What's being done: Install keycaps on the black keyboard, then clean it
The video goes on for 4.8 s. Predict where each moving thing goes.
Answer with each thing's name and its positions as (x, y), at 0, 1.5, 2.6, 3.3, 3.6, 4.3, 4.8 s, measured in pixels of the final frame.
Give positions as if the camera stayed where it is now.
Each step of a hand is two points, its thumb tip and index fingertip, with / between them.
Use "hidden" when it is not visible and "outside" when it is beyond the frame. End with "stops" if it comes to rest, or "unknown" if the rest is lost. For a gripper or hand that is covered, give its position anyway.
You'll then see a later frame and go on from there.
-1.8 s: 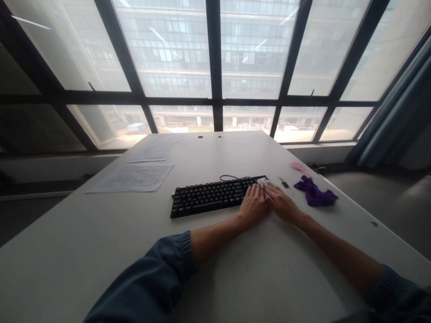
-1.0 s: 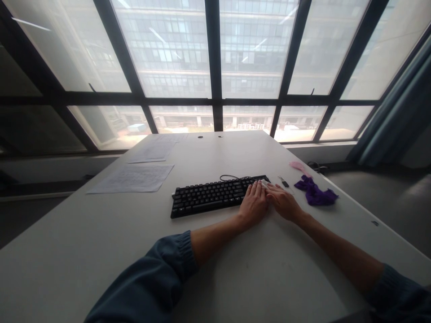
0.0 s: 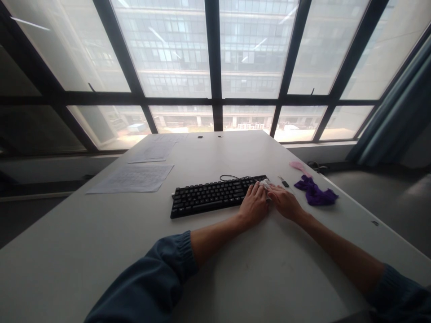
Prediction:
white cleaning wipe: (266, 184) (264, 183) (255, 180) (229, 186) (247, 179) (228, 189) (230, 188)
left hand: (268, 203)/(267, 188) (271, 201)/(267, 188) (255, 197)/(252, 182) (227, 208)/(228, 192) stops
right hand: (268, 193)/(261, 188) (266, 195)/(260, 186) (252, 190)/(244, 182) (223, 208)/(222, 190) (238, 187)/(243, 178) (225, 211)/(220, 195) (228, 206)/(225, 191)

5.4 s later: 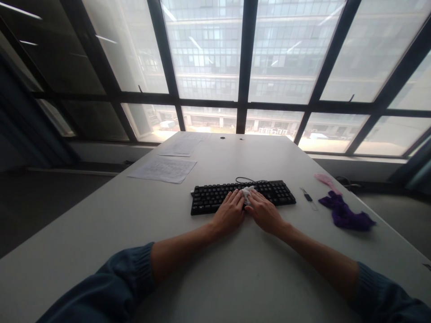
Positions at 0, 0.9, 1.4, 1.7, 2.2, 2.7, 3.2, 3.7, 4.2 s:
white cleaning wipe: (248, 193) (246, 192) (245, 191) (247, 191) (253, 188) (248, 193) (246, 192) (224, 193) (221, 195)
left hand: (243, 210)/(247, 196) (243, 209)/(245, 195) (243, 209)/(245, 193) (242, 209)/(245, 192) (242, 209)/(243, 192) (242, 209)/(243, 192) (243, 209)/(245, 194) (220, 207)/(224, 197) (213, 211)/(217, 198)
right hand: (245, 206)/(244, 194) (244, 210)/(242, 194) (244, 208)/(242, 193) (246, 206)/(245, 192) (248, 201)/(250, 189) (245, 206)/(244, 191) (245, 207)/(243, 192) (216, 217)/(218, 197) (218, 213)/(218, 196)

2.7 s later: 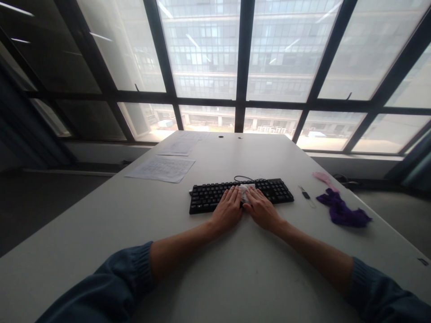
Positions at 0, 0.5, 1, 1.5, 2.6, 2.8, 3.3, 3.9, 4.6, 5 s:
white cleaning wipe: (246, 191) (245, 191) (223, 192) (220, 193) (215, 195) (229, 197) (306, 161) (303, 173) stops
pink spiral brush: (323, 178) (323, 178) (323, 178) (323, 178) (323, 178) (323, 178) (322, 177) (322, 176) (292, 143) (209, 177)
left hand: (241, 207)/(242, 191) (242, 207)/(243, 192) (219, 206)/(223, 196) (212, 210)/(216, 197) (206, 207)/(214, 195) (208, 206)/(214, 194) (208, 204)/(213, 193) (204, 199)/(206, 189) (184, 187)/(186, 182) (193, 213)/(191, 179)
right hand: (244, 204)/(243, 190) (243, 205)/(241, 191) (215, 216)/(217, 195) (217, 212)/(217, 195) (206, 218)/(204, 204) (236, 196)/(228, 196) (306, 162)/(302, 159) (319, 177)/(331, 178) (294, 155)/(295, 152) (224, 180)/(220, 181)

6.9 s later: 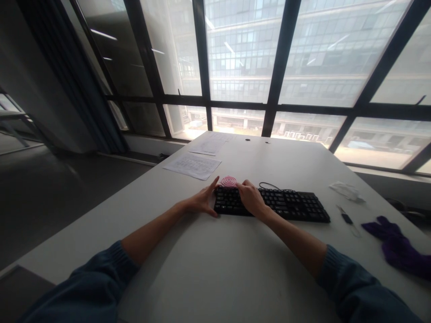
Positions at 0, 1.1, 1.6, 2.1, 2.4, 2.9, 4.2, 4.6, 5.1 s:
pink spiral brush: (229, 182) (228, 182) (227, 181) (228, 181) (227, 181) (227, 188) (224, 191) stops
left hand: (215, 218)/(216, 177) (216, 217)/(217, 177) (215, 217)/(217, 177) (215, 217)/(217, 177) (215, 217)/(217, 176) (215, 218)/(219, 179) (216, 217)/(223, 184) stops
right hand: (239, 188)/(236, 189) (240, 190)/(233, 185) (238, 187)/(233, 187) (239, 188)/(233, 188) (239, 188)/(233, 186) (239, 194)/(233, 190) (233, 199)/(230, 196) stops

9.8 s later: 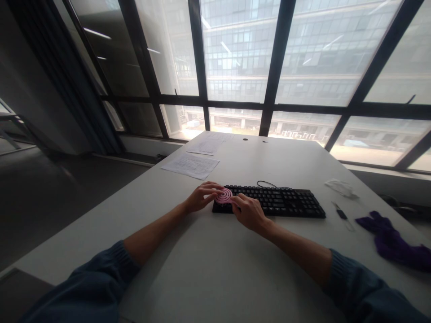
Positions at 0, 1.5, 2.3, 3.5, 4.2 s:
right hand: (234, 204)/(230, 201) (233, 205)/(228, 202) (233, 203)/(228, 202) (239, 202)/(233, 201) (242, 208)/(234, 203)

